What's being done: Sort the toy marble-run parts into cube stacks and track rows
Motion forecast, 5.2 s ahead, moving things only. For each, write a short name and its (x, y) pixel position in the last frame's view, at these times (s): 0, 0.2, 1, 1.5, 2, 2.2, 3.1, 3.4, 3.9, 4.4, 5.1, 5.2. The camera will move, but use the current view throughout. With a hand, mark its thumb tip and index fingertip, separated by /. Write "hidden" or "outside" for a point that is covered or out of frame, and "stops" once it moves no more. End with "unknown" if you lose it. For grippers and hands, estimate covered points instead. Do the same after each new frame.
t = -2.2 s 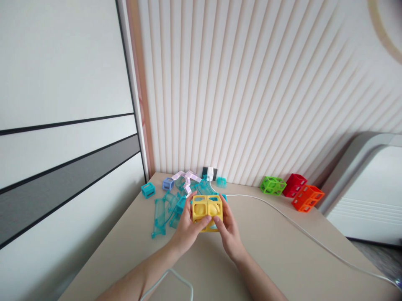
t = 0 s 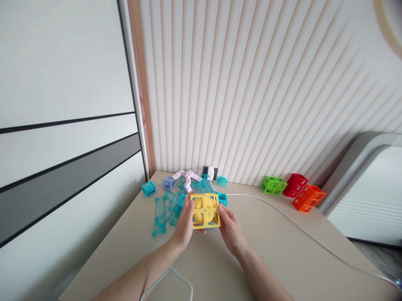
yellow multi-cube block: (203, 212) (202, 213) (202, 212) (203, 213) (203, 213) (203, 213) (210, 203) (244, 186) (283, 191) (282, 195) stops
yellow single cube: (212, 201) (211, 202) (212, 201) (212, 203) (213, 203) (213, 203) (217, 193) (254, 181) (291, 189) (291, 193) stops
left hand: (193, 199)/(193, 190) (196, 199)/(191, 190) (207, 207)/(195, 192) (207, 209)/(195, 192) (208, 210)/(197, 191) (207, 210)/(197, 192) (209, 219)/(205, 195) (210, 223)/(210, 202) (213, 230)/(219, 217) (215, 233)/(220, 221) stops
right hand: (219, 206)/(209, 203) (218, 207)/(208, 201) (218, 207)/(210, 201) (218, 210)/(213, 199) (217, 211)/(215, 199) (217, 212)/(216, 198) (205, 220)/(223, 194) (234, 196)/(259, 186) (272, 195)/(295, 196) (271, 198)/(291, 201) (271, 199)/(298, 202) (271, 199)/(299, 202)

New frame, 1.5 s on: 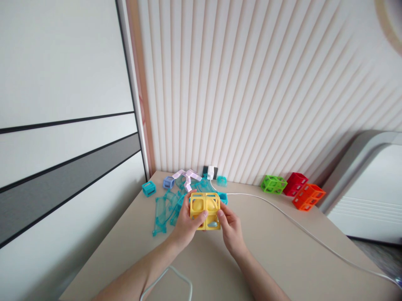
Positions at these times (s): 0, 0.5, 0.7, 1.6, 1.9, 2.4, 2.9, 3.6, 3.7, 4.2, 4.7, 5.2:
yellow multi-cube block: (203, 212) (203, 212) (203, 212) (210, 203) (245, 186) (283, 190) (282, 194) stops
yellow single cube: (212, 202) (214, 202) (213, 202) (217, 193) (254, 180) (292, 188) (291, 192) stops
left hand: (207, 208)/(195, 192) (208, 210)/(197, 191) (208, 210)/(197, 191) (210, 218)/(206, 195) (210, 222)/(211, 201) (214, 229)/(219, 216) (216, 232)/(220, 221) (216, 233)/(222, 223) (216, 233)/(222, 223) (215, 234)/(226, 226) (192, 202)/(191, 191) (187, 205)/(189, 193)
right hand: (218, 210)/(213, 198) (218, 211)/(216, 198) (218, 212)/(217, 197) (205, 219)/(223, 194) (234, 196)/(259, 185) (272, 194)/(296, 195) (271, 197)/(291, 200) (271, 198)/(298, 201) (272, 198)/(299, 201) (268, 197)/(279, 188) (223, 195)/(226, 189) (224, 204)/(224, 202)

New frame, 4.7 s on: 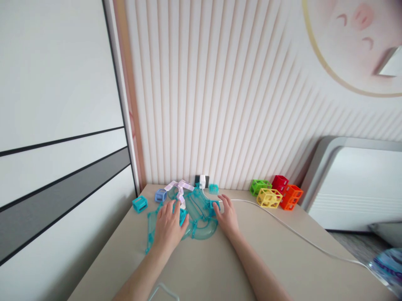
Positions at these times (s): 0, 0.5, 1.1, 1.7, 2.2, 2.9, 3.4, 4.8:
teal cube: (182, 217) (182, 215) (182, 214) (182, 211) (194, 216) (199, 224) (197, 224) (199, 222)
teal cube: (215, 207) (216, 208) (221, 204) (228, 200) (221, 204) (218, 202) (221, 204) (210, 214)
left hand: (185, 213)/(183, 202) (180, 217)/(182, 205) (181, 215)/(180, 204) (184, 211)/(181, 197) (196, 220)/(190, 201) (203, 225)/(196, 215) (203, 226)/(197, 220) (200, 228)/(199, 211)
right hand: (215, 203)/(217, 196) (216, 212)/(217, 210) (222, 206)/(223, 210) (228, 204)/(227, 204) (220, 210)/(218, 210) (218, 211)/(213, 204) (224, 209)/(218, 208) (210, 220)/(207, 213)

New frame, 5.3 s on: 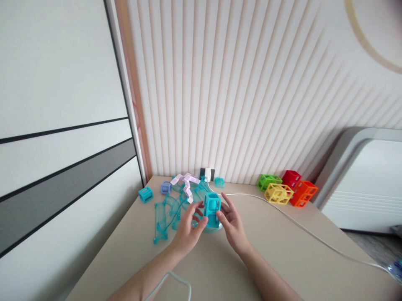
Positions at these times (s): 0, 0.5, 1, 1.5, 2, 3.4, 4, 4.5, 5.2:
teal cube: (212, 219) (210, 213) (211, 209) (212, 211) (211, 209) hidden (221, 205) (227, 200) (220, 204)
teal cube: (212, 203) (212, 208) (213, 216) (214, 218) (213, 217) (208, 217) (228, 196) (237, 192) (229, 195)
teal cube: (146, 194) (146, 194) (146, 194) (146, 194) (146, 194) (149, 193) (191, 196) (214, 220) (207, 220)
left hand: (206, 216)/(205, 203) (204, 218)/(203, 202) (205, 221)/(205, 205) (204, 222)/(206, 207) (204, 221)/(206, 205) (150, 194)/(146, 189) (190, 202)/(184, 189) (213, 221)/(211, 211) (217, 229)/(209, 205)
right hand: (220, 211)/(221, 193) (214, 220)/(212, 203) (215, 220)/(214, 202) (216, 222)/(215, 204) (217, 221)/(214, 203) (214, 225)/(214, 207) (225, 205)/(226, 199) (238, 198)/(231, 199) (229, 200)/(224, 199)

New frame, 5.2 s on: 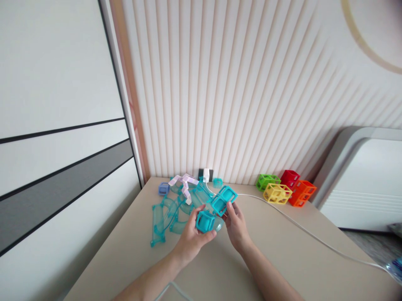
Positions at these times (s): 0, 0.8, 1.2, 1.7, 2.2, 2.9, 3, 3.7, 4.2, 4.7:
teal cube: (219, 205) (214, 211) (210, 208) (206, 208) (206, 206) (208, 210) (208, 211) (207, 216) (209, 221) (210, 220)
teal cube: (227, 196) (220, 199) (210, 192) (205, 192) (203, 190) (208, 193) (210, 194) (214, 217) (220, 223) (212, 225)
left hand: (216, 230)/(207, 206) (210, 222)/(207, 207) (205, 215)/(205, 208) (205, 217)/(202, 207) (203, 214)/(201, 207) (204, 217)/(203, 206) (205, 218)/(203, 206) (201, 222)/(203, 204) (203, 224)/(206, 207) (202, 227)/(205, 210)
right hand: (228, 201)/(222, 200) (222, 206)/(217, 204) (219, 208)/(213, 200) (216, 213)/(207, 206) (213, 217)/(206, 205) (215, 218)/(207, 204) (214, 219)/(207, 204) (214, 224)/(211, 209) (213, 232)/(214, 206) (214, 235)/(213, 209)

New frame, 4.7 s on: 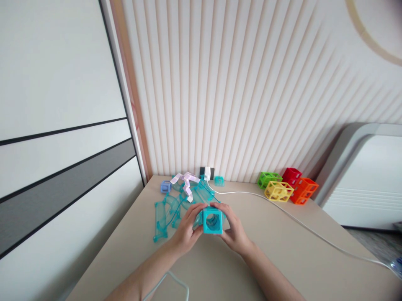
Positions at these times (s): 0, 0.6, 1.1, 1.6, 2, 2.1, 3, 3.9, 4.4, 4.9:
teal cube: (211, 216) (211, 215) (208, 216) (205, 217) (249, 186) (259, 184) (320, 209) stops
teal cube: (212, 222) (212, 226) (212, 223) (204, 207) (259, 179) (270, 176) (326, 202) (331, 202) stops
teal cube: hidden hidden hidden hidden (239, 193) (249, 189) (313, 215) stops
left hand: (203, 223)/(206, 207) (204, 228)/(206, 210) (206, 229)/(207, 210) (206, 221)/(197, 205) (207, 226)/(209, 211) (207, 226)/(210, 213) (207, 228)/(214, 217) (206, 223)/(212, 216) (201, 218)/(204, 212) (203, 225)/(207, 217)
right hand: (214, 231)/(213, 206) (214, 231)/(212, 210) (215, 230)/(213, 209) (202, 228)/(208, 202) (243, 194)/(253, 182) (254, 191)/(266, 180) (314, 211)/(322, 211) (315, 210)/(343, 213) (231, 204)/(228, 198) (218, 206)/(215, 201)

